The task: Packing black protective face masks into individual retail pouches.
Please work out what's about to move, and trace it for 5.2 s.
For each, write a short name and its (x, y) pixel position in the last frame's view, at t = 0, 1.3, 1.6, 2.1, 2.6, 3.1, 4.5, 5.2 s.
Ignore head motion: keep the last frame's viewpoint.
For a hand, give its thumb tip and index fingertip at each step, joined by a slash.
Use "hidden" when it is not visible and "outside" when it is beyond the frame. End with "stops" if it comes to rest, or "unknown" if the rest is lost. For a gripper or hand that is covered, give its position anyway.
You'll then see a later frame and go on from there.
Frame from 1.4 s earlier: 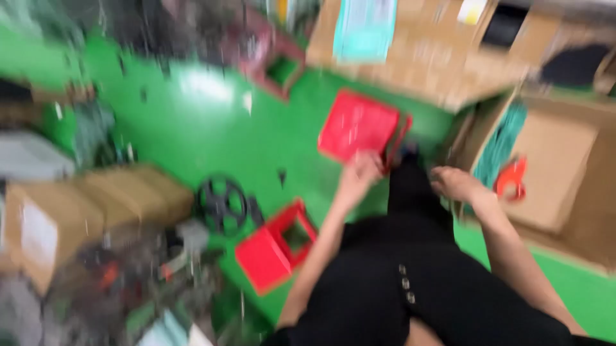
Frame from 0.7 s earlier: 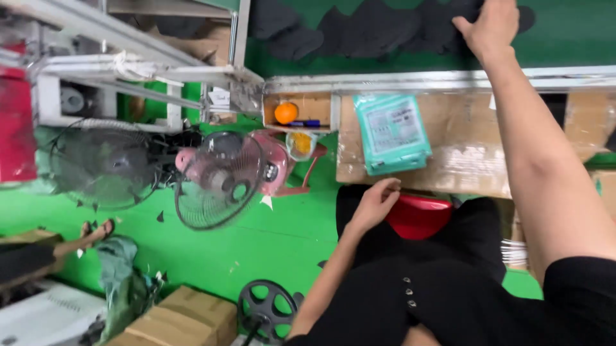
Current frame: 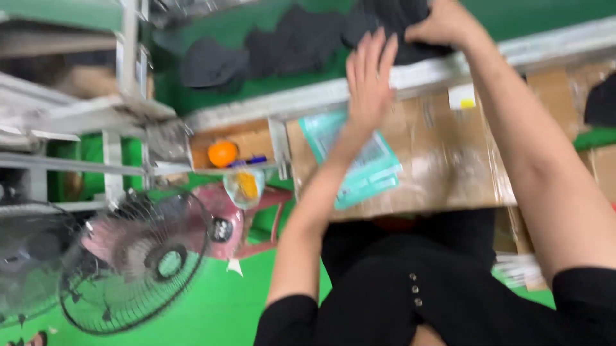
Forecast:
stack of black face masks: (399, 27) (465, 144) (468, 151) (489, 140) (392, 137) (420, 137) (389, 103) (451, 164)
teal retail pouch: (351, 154) (351, 154) (351, 154) (362, 125) (362, 109) (410, 96) (384, 93) (480, 146)
left hand: (388, 82)/(390, 42) (461, 159)/(437, 109) (458, 165)/(450, 127) (389, 163)/(390, 155) (373, 135)/(372, 130) (401, 150)/(397, 147) (367, 131)/(369, 119) (434, 132)/(434, 128)
right hand: (407, 34)/(413, 11) (464, 156)/(495, 112) (454, 167)/(486, 122) (509, 142)/(514, 128) (401, 122)/(408, 102) (430, 127)/(440, 114) (382, 127)/(393, 116) (489, 128)/(496, 120)

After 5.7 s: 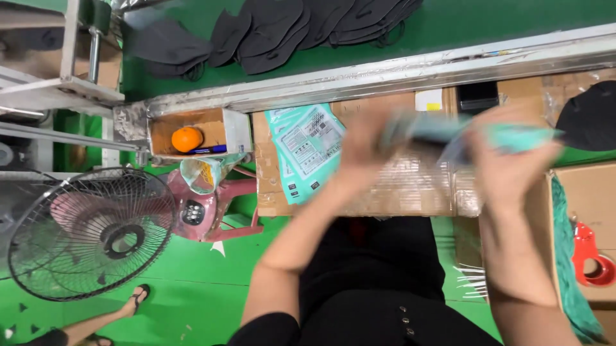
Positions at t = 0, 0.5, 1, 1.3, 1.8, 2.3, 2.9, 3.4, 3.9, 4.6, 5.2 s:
stack of black face masks: (366, 19) (424, 44) (448, 162) (445, 168) (434, 166) (443, 157) (369, 159) (388, 158) (392, 164) (395, 134) (382, 179)
teal retail pouch: (467, 142) outside hidden hidden hidden hidden hidden hidden hidden hidden hidden
teal retail pouch: (313, 142) (313, 142) (313, 142) (313, 142) (313, 142) (313, 142) (322, 136) (353, 131) (366, 132) (384, 140) (391, 168)
left hand: (404, 135)/(402, 112) (423, 52)/(433, 42) (434, 193)/(416, 130) (426, 185)/(417, 150) (427, 189)/(416, 135) (396, 174)/(391, 153) (343, 163)/(342, 148) (375, 175)/(370, 171) (345, 162)/(352, 147) (394, 178)/(390, 168) (361, 166)/(357, 158)
right hand: (471, 124)/(498, 119) (496, 109)/(536, 60) (435, 185)/(452, 150) (431, 188)/(478, 136) (421, 191)/(465, 134) (463, 166)/(476, 148) (378, 147)/(383, 137) (396, 148)/(402, 145) (393, 152)/(402, 138) (400, 163)/(397, 161) (428, 153)/(436, 145)

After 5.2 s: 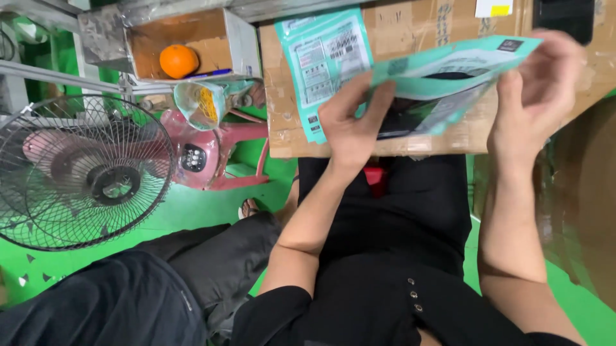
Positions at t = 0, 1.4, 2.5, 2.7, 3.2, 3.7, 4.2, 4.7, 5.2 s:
stack of black face masks: hidden hidden (484, 89) (506, 80) (443, 93) (486, 94) (494, 89) (499, 52) (365, 92)
teal retail pouch: (438, 91) outside hidden hidden hidden hidden hidden hidden hidden
teal retail pouch: (327, 62) (327, 62) (327, 62) (327, 62) (327, 62) (327, 62) (327, 62) (311, 81) (291, 77)
single black face mask: hidden hidden (323, 62) (314, 59) (429, 80) hidden hidden hidden hidden
right hand: (490, 70)/(502, 58) (500, 16)/outside (474, 98)/(496, 70) (511, 88)/(532, 62) (465, 102)/(476, 73) (464, 111)/(520, 60) (481, 109)/(496, 81) (520, 67)/(548, 42) (378, 79)/(381, 62)

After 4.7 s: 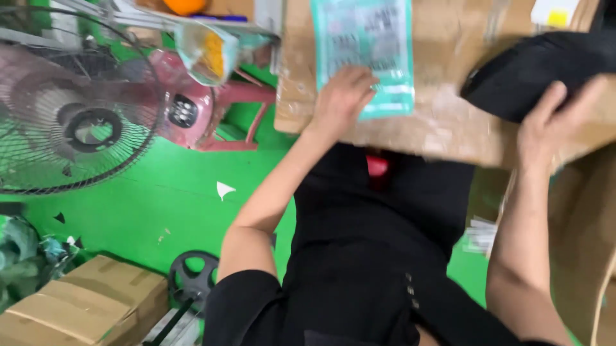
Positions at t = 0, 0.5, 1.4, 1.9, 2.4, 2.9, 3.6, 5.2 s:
stack of black face masks: (539, 75) (403, 80) outside outside (350, 89) (377, 60) (374, 88) outside
teal retail pouch: (364, 50) (358, 40) outside outside (340, 79) (397, 45) (400, 73) outside
left hand: (372, 93)/(376, 81) (374, 71)/(378, 60) (329, 18)/(329, 5) (368, 92)/(371, 87) (364, 75)/(363, 53) (340, 6)/(339, 20) (379, 49)/(376, 39) (386, 74)/(380, 52)
right hand: (555, 96)/(591, 77) (423, 69)/(431, 51) outside (368, 25)/(366, 22) (393, 81)/(404, 77) outside (426, 48)/(433, 43) unknown

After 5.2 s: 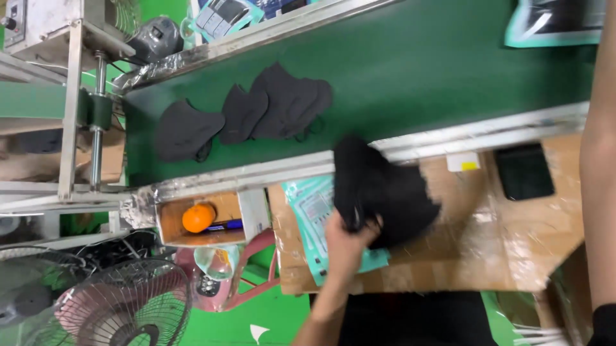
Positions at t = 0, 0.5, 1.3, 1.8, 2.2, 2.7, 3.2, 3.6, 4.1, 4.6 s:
stack of black face masks: (383, 192) (353, 160) (453, 206) (465, 229) (471, 210) (453, 194) (387, 235) (398, 229) (375, 202) (388, 242)
teal retail pouch: (322, 216) (322, 216) (322, 216) (322, 216) (322, 216) (329, 204) (343, 230) (349, 237) (325, 210) (384, 284)
left hand: (376, 217)/(365, 202) (369, 185)/(337, 162) (444, 231)/(423, 185) (456, 241)/(432, 184) (449, 231)/(428, 189) (350, 217)/(352, 207) (351, 221)/(347, 215) (351, 236)/(325, 225) (365, 222)/(359, 214) (391, 272)/(384, 255)

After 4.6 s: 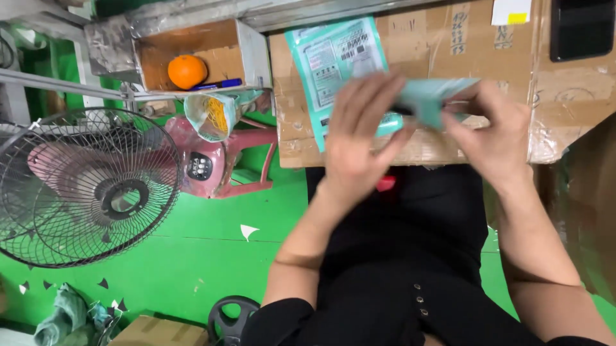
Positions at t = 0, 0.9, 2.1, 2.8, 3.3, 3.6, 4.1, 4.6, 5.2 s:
stack of black face masks: (409, 106) (405, 148) hidden hidden hidden hidden hidden hidden hidden
stack of black face masks: hidden hidden hidden (491, 106) (500, 85) (496, 80) (396, 105) (436, 99) (447, 56)
teal retail pouch: (424, 98) (430, 129) hidden hidden hidden hidden hidden hidden hidden
teal retail pouch: (342, 69) (342, 69) (342, 69) (342, 69) (342, 69) (348, 72) (354, 59) (412, 52) (430, 64)
left hand: (411, 132)/(408, 107) (390, 117)/(385, 104) unknown
right hand: (439, 113)/(450, 98) (460, 96)/(467, 96) (526, 42)/outside (471, 123)/(537, 59) (510, 99)/(518, 74) (522, 79)/(525, 64) (408, 97)/(413, 94) (446, 85)/(457, 83) (447, 99)/(444, 97)

